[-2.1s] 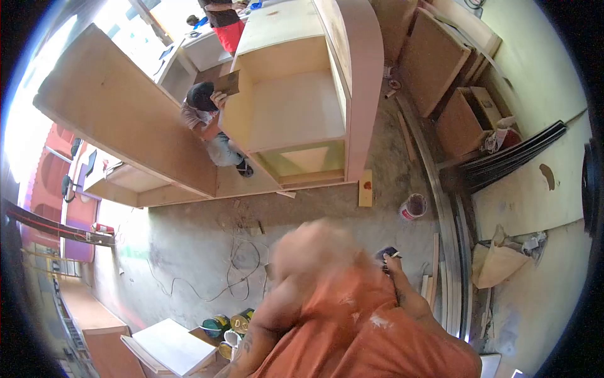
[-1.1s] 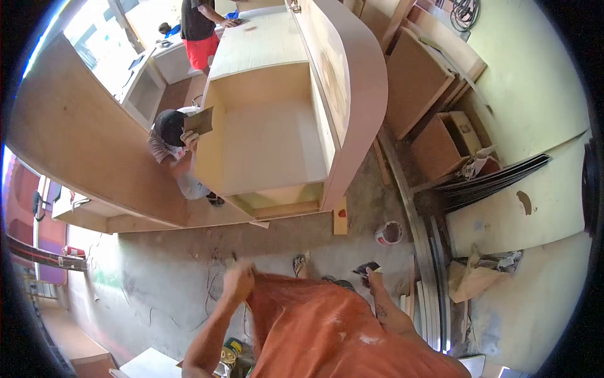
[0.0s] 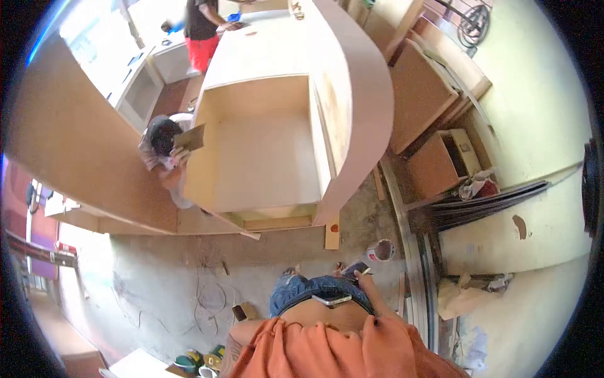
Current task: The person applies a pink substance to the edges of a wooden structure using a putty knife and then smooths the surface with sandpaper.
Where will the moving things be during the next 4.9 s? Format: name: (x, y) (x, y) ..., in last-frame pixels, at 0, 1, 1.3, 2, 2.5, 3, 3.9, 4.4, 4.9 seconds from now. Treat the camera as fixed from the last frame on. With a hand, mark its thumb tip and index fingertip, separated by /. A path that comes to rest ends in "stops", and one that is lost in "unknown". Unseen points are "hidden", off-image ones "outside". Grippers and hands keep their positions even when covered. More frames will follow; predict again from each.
wide metal putty scraper with wooden grip: (355, 270) (361, 275) (359, 280) (347, 274) (331, 256) (311, 248) (347, 217) (344, 219) (339, 222)
small dark metal putty scraper: hidden hidden hidden hidden (335, 262) (358, 247) (392, 252) (388, 251) (388, 250)
left hand: (248, 270)/(275, 257) (232, 281)/(254, 272) (204, 291)/(225, 279) (249, 285)/(265, 285) (310, 257)/(317, 256) (306, 245)/(309, 246) (341, 219)/(344, 215) (342, 218)/(342, 215) (342, 220)/(339, 219)
right hand: (353, 271)/(358, 278) (358, 276)/(365, 283) (356, 280)/(364, 288) (348, 272)/(349, 278) (336, 262)/(333, 266) (354, 253)/(353, 252) (394, 255)/(397, 253) (386, 254)/(388, 254) (388, 253)/(391, 252)

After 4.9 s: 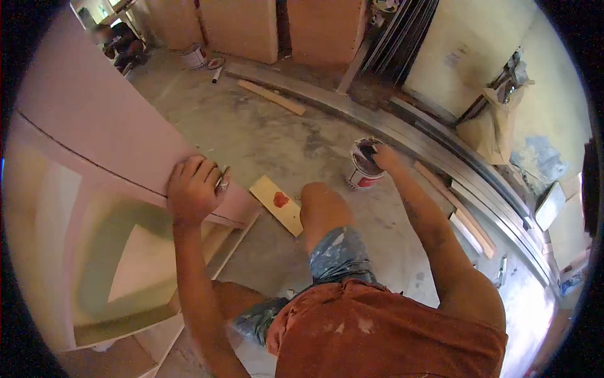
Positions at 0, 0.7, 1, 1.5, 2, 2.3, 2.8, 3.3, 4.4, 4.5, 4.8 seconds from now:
wide metal putty scraper with wooden grip: (222, 179) (267, 181) (270, 213) (264, 269) (256, 272) (259, 277) (256, 271) (254, 268) hidden hidden hidden
small dark metal putty scraper: (368, 152) (361, 119) (287, 218) (277, 206) (286, 203) (284, 204) (282, 204) (248, 234) hidden hidden hidden
left hand: (224, 171)/(215, 174) (247, 186)/(258, 194) (252, 210)/(265, 200) (243, 261)/(255, 253) (239, 275)/(244, 268) (243, 282)/(248, 274) (241, 274)/(247, 268) (235, 267)/(242, 257) unknown
right hand: (373, 156)/(375, 150) (367, 133)/(365, 117) (306, 232)/(287, 224) (295, 204)/(272, 212) (295, 207)/(286, 202) (294, 207)/(282, 201) (290, 207)/(281, 205) (279, 236)/(249, 240) unknown

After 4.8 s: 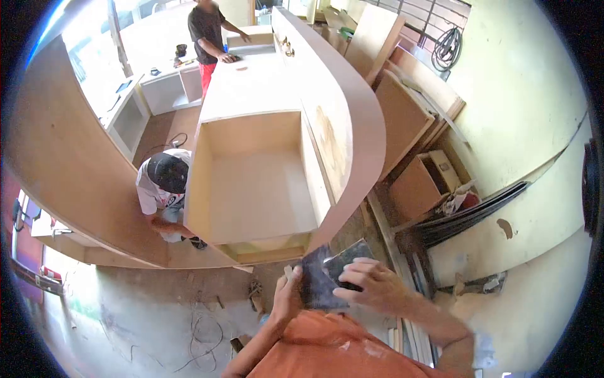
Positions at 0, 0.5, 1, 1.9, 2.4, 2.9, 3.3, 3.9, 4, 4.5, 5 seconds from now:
wide metal putty scraper with wooden grip: (316, 282) (256, 252) (252, 263) (319, 279) (333, 250) (338, 271) (331, 266) (289, 239) (282, 234) (257, 219) (246, 212)
small dark metal putty scraper: (349, 265) (273, 237) (267, 241) (373, 267) (363, 286) (397, 277) (368, 259) (313, 225) (309, 223) (278, 205) (271, 201)
left hand: (295, 268)/(304, 274) (237, 233)/(253, 236) (246, 233)/(253, 249) (314, 260)/(326, 268) (313, 250)/(320, 246) (315, 256)/(331, 255) (313, 252)/(319, 262) (280, 225)/(280, 237) (274, 219)/(275, 231) (246, 201)/(257, 210) (237, 198)/(238, 214)
right hand: (355, 290)/(346, 283) (287, 270)/(269, 256) (280, 273)/(266, 264) (377, 269)/(375, 263) (381, 280)/(374, 280) (389, 285)/(398, 273) (381, 279)/(372, 272) (323, 253)/(311, 238) (316, 251)/(304, 236) (290, 230)/(276, 214) (276, 226)/(264, 212)

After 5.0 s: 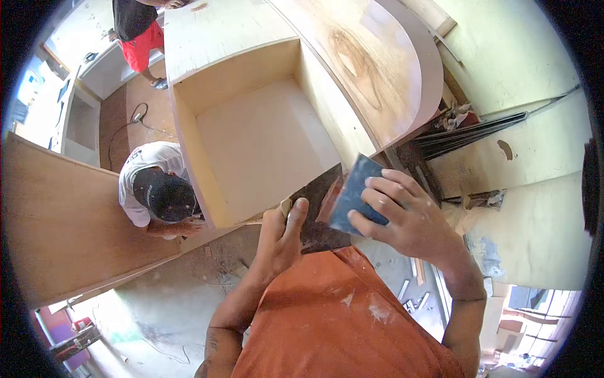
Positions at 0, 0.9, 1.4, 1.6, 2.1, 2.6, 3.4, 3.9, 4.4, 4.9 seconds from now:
wide metal putty scraper with wooden grip: (317, 213) (317, 215) (327, 209) (322, 208) (325, 203) (323, 206) (321, 207) (308, 207) (323, 208) (314, 195)
small dark metal putty scraper: (357, 195) (352, 194) (362, 178) (356, 181) (365, 216) (364, 194) (364, 185) (351, 220) (357, 192) (353, 203)
left hand: (301, 198)/(302, 215) (300, 198)/(304, 215) (298, 188)/(314, 190) (297, 185)/(310, 196) (288, 183)/(309, 184) (303, 193)/(314, 207) (295, 191)/(306, 203) (277, 194)/(293, 195) (296, 193)/(307, 206) (273, 179)/(293, 178)
right hand: (372, 225)/(357, 215) (373, 228)/(359, 218) (378, 204)/(369, 185) (380, 213)/(361, 204) (358, 220)/(356, 207) (381, 224)/(364, 213) (384, 222)/(368, 210) (348, 252)/(351, 240) (381, 225)/(367, 218) (346, 215)/(348, 192)

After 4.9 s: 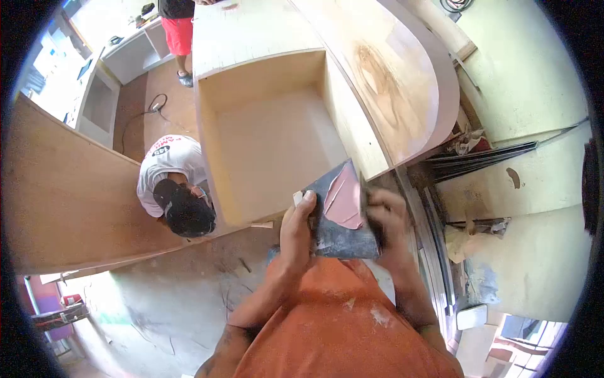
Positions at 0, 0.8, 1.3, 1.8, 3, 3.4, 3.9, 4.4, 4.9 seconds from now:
wide metal putty scraper with wooden grip: (340, 214) (303, 217) (328, 222) (309, 238) (303, 259) (308, 216) (322, 236) (344, 251) (342, 266)
small dark metal putty scraper: (374, 225) (338, 232) (393, 198) (348, 230) (333, 289) (387, 266) (396, 292) (376, 253) (393, 211)
left hand: (306, 195)/(322, 196) (276, 203)/(293, 212) (297, 205)/(311, 205) (287, 219)/(295, 235) (267, 234)/(292, 230) (263, 216)/(284, 221) (295, 219)/(319, 215) (315, 229)/(327, 226) (313, 242)/(326, 245)
right hand: (365, 234)/(372, 215) (344, 257)/(333, 247) (404, 220)/(395, 201) (356, 263)/(345, 250) (320, 308)/(330, 296) (400, 269)/(401, 245) (384, 295)/(393, 287) (355, 243)/(360, 239) (388, 225)/(391, 215)

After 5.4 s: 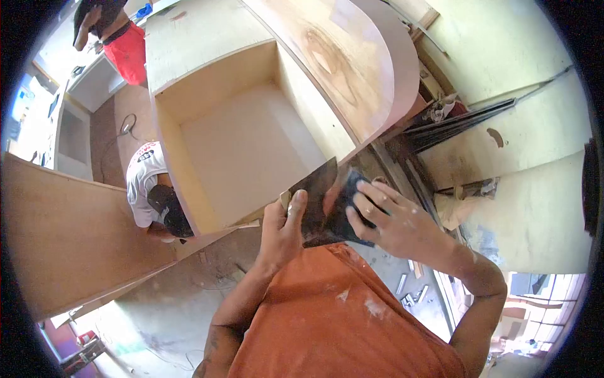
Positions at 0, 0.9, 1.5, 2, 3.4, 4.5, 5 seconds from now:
wide metal putty scraper with wooden grip: (319, 205) (323, 221) (326, 215) (334, 212) (405, 224) (350, 175) (336, 202)
small dark metal putty scraper: (352, 205) (357, 183) (360, 207) (363, 198) (438, 217) (376, 201) (361, 210)
left hand: (300, 192)/(300, 215) (286, 203)/(301, 201) (303, 203)/(308, 217) (301, 195)/(314, 192) (397, 214)/(391, 228) (329, 187)/(331, 193) (311, 178)/(326, 179)
right hand: (373, 228)/(360, 212) (355, 208)/(364, 176) (375, 237)/(360, 225) (354, 209)/(360, 184) (445, 238)/(441, 233) (394, 195)/(386, 187) (347, 213)/(357, 198)

